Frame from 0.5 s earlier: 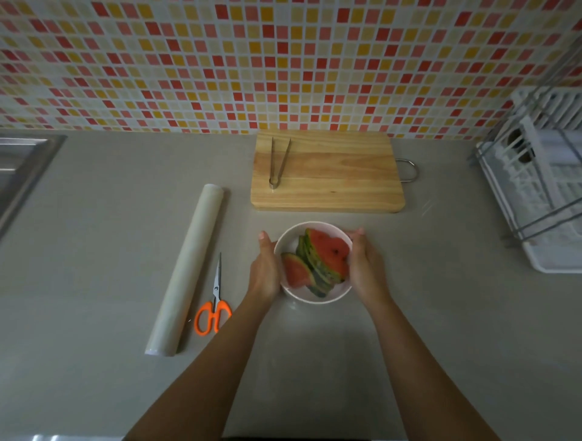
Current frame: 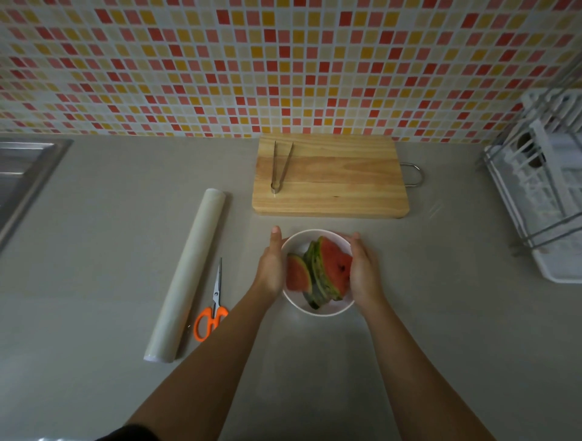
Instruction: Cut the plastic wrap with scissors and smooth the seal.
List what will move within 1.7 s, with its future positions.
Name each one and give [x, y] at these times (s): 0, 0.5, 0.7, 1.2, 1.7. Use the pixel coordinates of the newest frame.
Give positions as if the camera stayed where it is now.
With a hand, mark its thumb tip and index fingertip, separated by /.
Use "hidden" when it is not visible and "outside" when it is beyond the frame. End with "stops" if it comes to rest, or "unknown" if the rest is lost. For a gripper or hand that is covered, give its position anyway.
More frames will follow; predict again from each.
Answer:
left hand: [275, 228]/[305, 243] [266, 226]/[290, 246] [248, 231]/[275, 251] [240, 255]/[272, 254] [245, 261]/[279, 265]
right hand: [353, 234]/[327, 238] [365, 231]/[332, 243] [370, 233]/[340, 249] [379, 241]/[335, 246] [379, 255]/[343, 249]

